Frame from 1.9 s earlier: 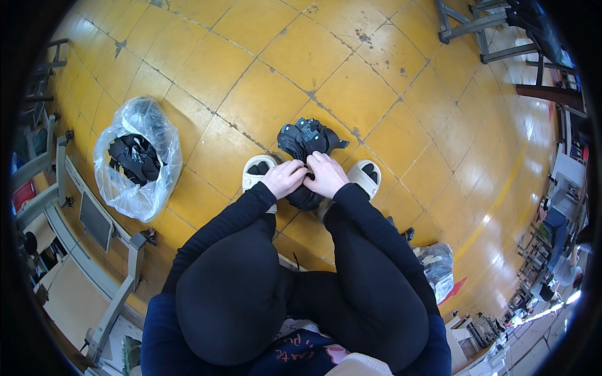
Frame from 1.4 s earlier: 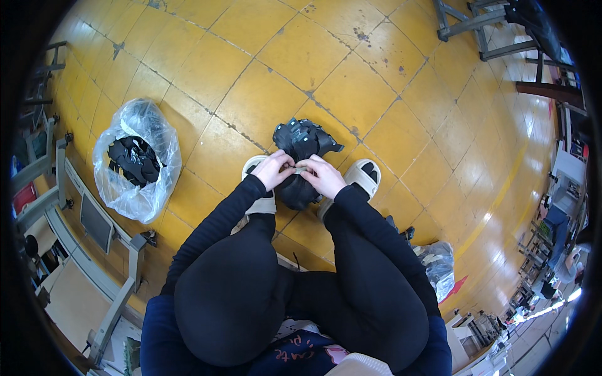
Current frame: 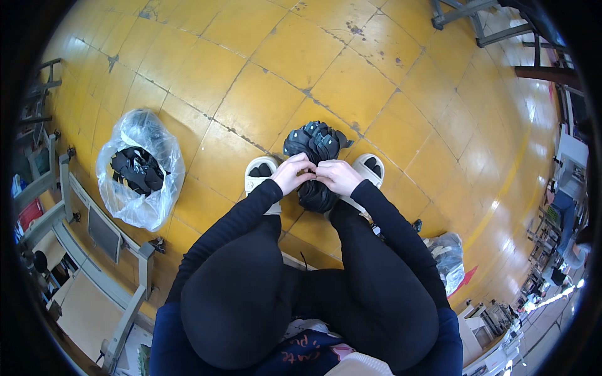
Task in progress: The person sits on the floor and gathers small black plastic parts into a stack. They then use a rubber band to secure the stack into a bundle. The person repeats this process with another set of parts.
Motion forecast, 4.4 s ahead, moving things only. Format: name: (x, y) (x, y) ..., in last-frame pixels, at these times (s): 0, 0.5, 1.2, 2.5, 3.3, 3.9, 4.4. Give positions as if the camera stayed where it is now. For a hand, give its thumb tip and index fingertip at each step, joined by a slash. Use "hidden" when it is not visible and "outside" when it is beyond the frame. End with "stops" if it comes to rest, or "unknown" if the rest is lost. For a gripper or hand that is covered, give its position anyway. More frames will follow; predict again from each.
pale yellow tie strip: (315, 174) (327, 175) (327, 174) (313, 168) (311, 168) (302, 170) (307, 170)
left hand: (313, 176)/(313, 169) (319, 181)/(320, 172) (322, 182)/(324, 173) (303, 172)/(302, 169) (302, 174)/(304, 168) (298, 174)/(297, 170) (292, 175)/(289, 171)
right hand: (319, 178)/(322, 177) (334, 176)/(338, 174) (330, 179)/(336, 172) (323, 172)/(325, 171) (319, 167)/(318, 165) (305, 172)/(306, 170) (315, 182)/(321, 179)

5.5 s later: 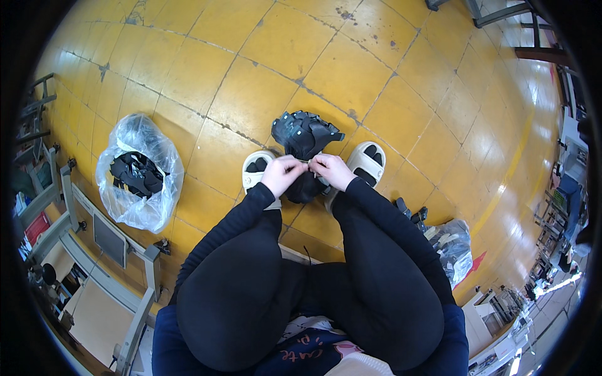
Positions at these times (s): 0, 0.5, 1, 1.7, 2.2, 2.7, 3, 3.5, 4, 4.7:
pale yellow tie strip: (309, 164) (307, 163) (310, 163) (322, 161) (304, 166) (298, 166) (303, 166) (306, 163) (310, 162) (326, 156)
left hand: (304, 168)/(303, 167) (305, 160)/(293, 160) (304, 159)/(292, 159) (301, 159)/(291, 159) (293, 170)/(288, 167) (295, 170)/(287, 171) (303, 171)/(299, 171) (300, 168)/(307, 156) (303, 163)/(305, 156) (299, 162)/(299, 158)
right hand: (310, 165)/(311, 168) (312, 165)/(313, 171) (317, 167)/(317, 172) (336, 165)/(337, 166) (347, 150)/(346, 148) (307, 170)/(301, 160) (306, 171)/(302, 163) (312, 166)/(309, 164) (315, 167)/(313, 166) (324, 159)/(334, 156)

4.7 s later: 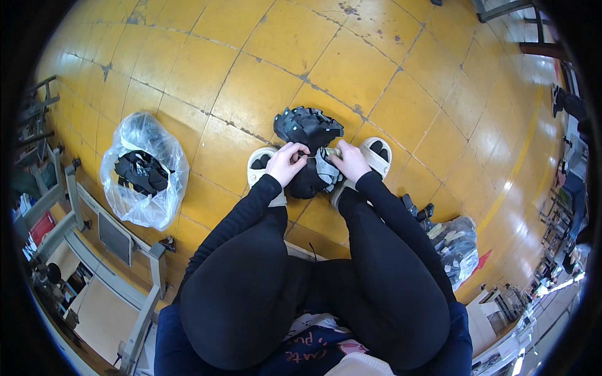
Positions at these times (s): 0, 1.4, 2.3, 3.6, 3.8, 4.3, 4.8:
banded stack of black and grey cut pieces: (307, 150) (315, 132) (314, 131) (313, 134) (312, 136) (312, 138) (313, 143)
banded stack of black and grey cut pieces: hidden (305, 139) (303, 140) (302, 141) (302, 145) (297, 142) (299, 151)
pale yellow tie strip: (331, 152) (327, 143) (328, 148) (334, 151) (360, 142) (338, 158) (362, 158)
left hand: (304, 159)/(304, 154) (320, 158)/(313, 157) (318, 155)/(318, 136) (327, 159)/(331, 130) (327, 157)/(329, 127) (324, 165)/(330, 136) (325, 165)/(329, 139)
right hand: (330, 155)/(339, 152) (325, 148)/(330, 152) (332, 143)/(333, 153) (343, 143)/(340, 149) (374, 138)/(371, 141) (345, 166)/(355, 177) (392, 156)/(391, 167)

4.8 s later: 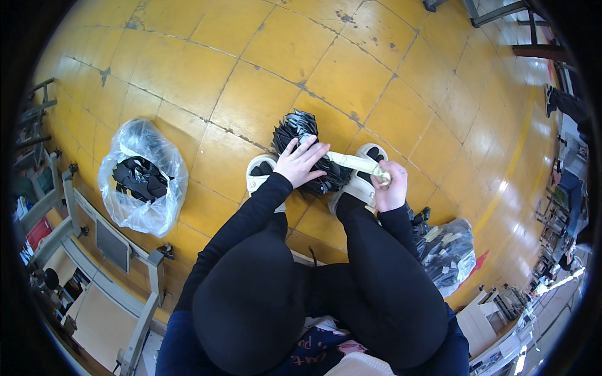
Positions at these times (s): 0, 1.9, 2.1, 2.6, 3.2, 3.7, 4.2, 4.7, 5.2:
pale yellow tie strip: (359, 164) (455, 249) (454, 251) (474, 254) (466, 271) (474, 246) (459, 241) (437, 230) (354, 239)
left hand: (322, 172)/(326, 146) (478, 265)/(475, 242) (472, 264)/(476, 241) (472, 268)/(476, 253) (464, 305)/(522, 234) (466, 268)/(472, 247) (454, 261)/(484, 243) (469, 255)/(487, 207) (463, 229)/(447, 206)
right hand: (389, 161)/(388, 172) (447, 264)/(477, 249) (448, 266)/(475, 255) (478, 267)/(483, 266) (501, 269)/(505, 269) (488, 258)/(497, 268) (458, 263)/(469, 253) (413, 298)/(480, 288) (391, 291)/(397, 283)

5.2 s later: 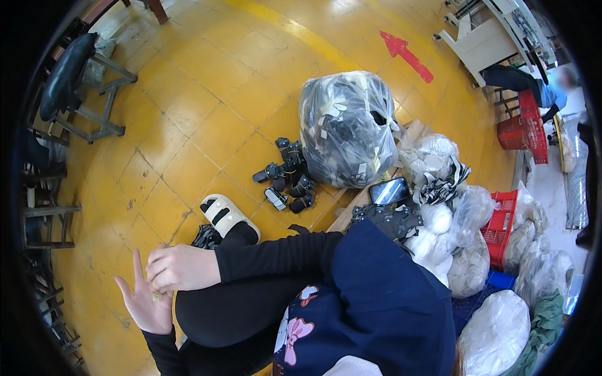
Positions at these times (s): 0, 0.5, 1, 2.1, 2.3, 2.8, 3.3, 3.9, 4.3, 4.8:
banded stack of black and grey cut pieces: (203, 241) (203, 241) (203, 241) (203, 241) (203, 241) (203, 241) (203, 241) (204, 241) (190, 241) (198, 237)
banded stack of black and grey cut pieces: hidden hidden (200, 261) (200, 261) (200, 261) (200, 261) (200, 261) (197, 261) (181, 268) (185, 265)
pale yellow tie strip: (157, 294) (210, 225) (315, 218) (390, 177) hidden hidden hidden hidden hidden hidden
left hand: (117, 273)/(138, 246) (129, 263)/(146, 237) (148, 283)/(159, 272) (142, 289)/(151, 277) (140, 296)/(148, 283) (134, 288)/(140, 274) (199, 272)/(210, 268) (203, 250)/(207, 257) (191, 263)/(185, 258) (205, 252)/(190, 259)
right hand: (166, 294)/(158, 291) (221, 230)/(212, 222) (333, 213)/(331, 208) (387, 181)/(390, 180) (382, 170)/(384, 172) (343, 199)/(354, 203) (218, 224)/(221, 219) (207, 249)/(206, 233) (190, 249)/(189, 240) (203, 251)/(196, 237)

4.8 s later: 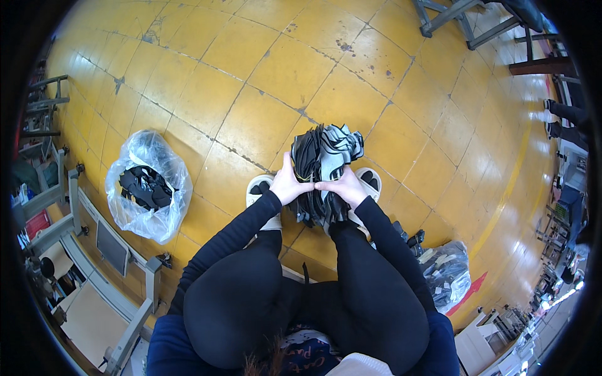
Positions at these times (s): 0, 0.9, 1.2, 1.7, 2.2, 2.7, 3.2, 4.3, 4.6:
banded stack of black and grey cut pieces: (332, 172) (332, 172) (325, 168) (332, 154) (327, 152) (373, 163) (292, 152) (297, 165) (297, 167)
banded stack of black and grey cut pieces: (306, 175) (294, 172) (283, 173) (284, 168) (268, 176) (173, 202) (163, 203) stops
left hand: (317, 185)/(291, 152) (302, 182)/(297, 153) (286, 185)/(294, 169) (293, 182)/(274, 147) (271, 189)/(251, 157) (190, 212)/(174, 201) (298, 153)/(307, 154) (305, 179)/(316, 156) (303, 183)/(318, 161)
right hand: (318, 184)/(326, 161) (322, 176)/(322, 172) (320, 174)/(318, 166) (324, 167)/(348, 150) (331, 161)/(345, 154) (371, 163)/(369, 159) (328, 169)/(319, 153) (345, 164)/(342, 162) (344, 171)/(349, 153)

